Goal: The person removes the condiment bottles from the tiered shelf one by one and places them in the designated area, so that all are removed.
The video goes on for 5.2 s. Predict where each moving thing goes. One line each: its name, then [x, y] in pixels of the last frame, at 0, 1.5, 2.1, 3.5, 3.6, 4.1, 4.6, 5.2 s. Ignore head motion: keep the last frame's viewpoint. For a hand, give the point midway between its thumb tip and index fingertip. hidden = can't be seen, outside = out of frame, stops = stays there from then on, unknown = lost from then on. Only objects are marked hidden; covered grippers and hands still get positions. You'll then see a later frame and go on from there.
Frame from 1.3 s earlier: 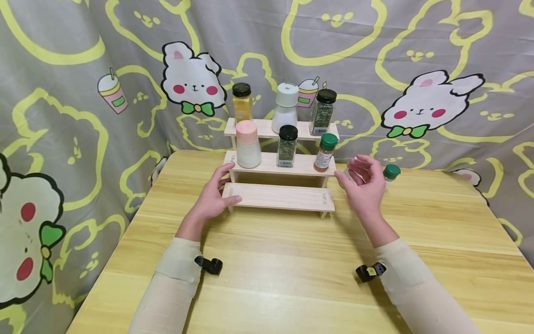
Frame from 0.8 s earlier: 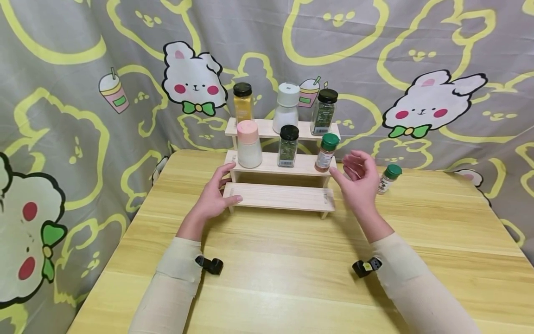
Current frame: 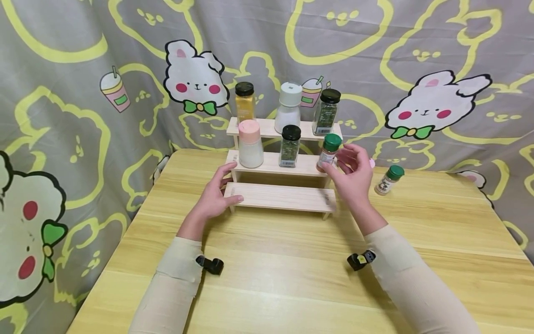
green-capped bottle of red spice: [329, 152] [328, 152] [333, 154] [360, 166] [363, 166] [375, 173] [386, 178] [393, 183]
right hand: [335, 154] [330, 152] [334, 153] [361, 164] [364, 166] [376, 171] [387, 178] [397, 183]

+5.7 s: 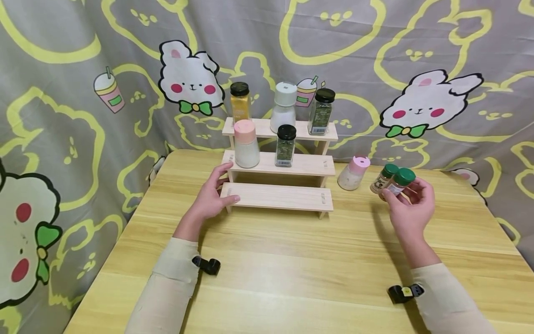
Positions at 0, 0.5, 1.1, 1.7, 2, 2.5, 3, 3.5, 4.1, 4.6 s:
green-capped bottle of red spice: [397, 185] [405, 186] [409, 187] [411, 186] stops
right hand: [399, 184] [408, 185] [412, 187] stops

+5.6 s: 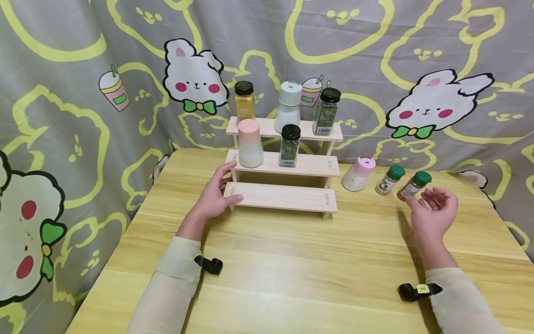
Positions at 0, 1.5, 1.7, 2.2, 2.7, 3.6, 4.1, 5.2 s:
right hand: [426, 192] [399, 191] [396, 190] [382, 182] [362, 170] [334, 162] [322, 157] [294, 148]

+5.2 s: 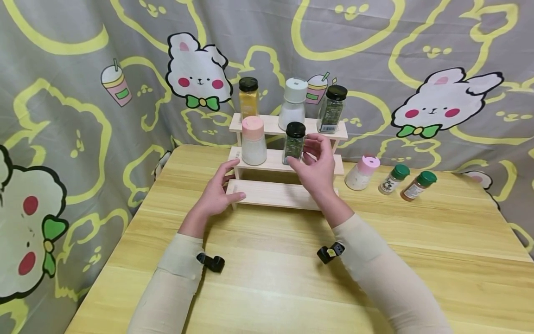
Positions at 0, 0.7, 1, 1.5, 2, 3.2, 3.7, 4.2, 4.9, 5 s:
black-capped jar of green herbs: [294, 144] [293, 145] [293, 145] [293, 145] [295, 146] [304, 154] [311, 159] [322, 164] [338, 169] [340, 170]
right hand: [299, 146] [295, 142] [293, 141] [294, 141] [295, 143] [305, 153] [311, 158] [323, 162] [339, 168] [341, 169]

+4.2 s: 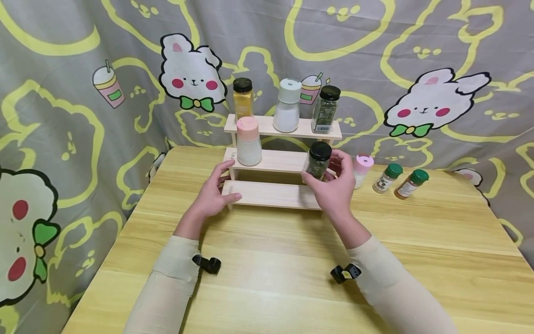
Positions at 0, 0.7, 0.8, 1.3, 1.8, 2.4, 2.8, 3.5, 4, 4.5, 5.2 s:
black-capped jar of green herbs: [316, 163] [332, 168] [335, 169] [344, 173] [351, 177] [357, 183] [359, 188] [359, 193] stops
right hand: [317, 162] [333, 167] [335, 168] [345, 172] [352, 175] [358, 181] [360, 184] [361, 193] stops

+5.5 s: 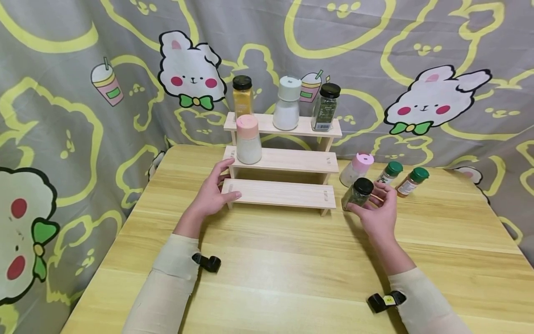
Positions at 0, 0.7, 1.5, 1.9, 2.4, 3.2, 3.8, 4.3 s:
right hand: [365, 195] [377, 196] [377, 190] [373, 185] [365, 177] [343, 170] [328, 166] [318, 162]

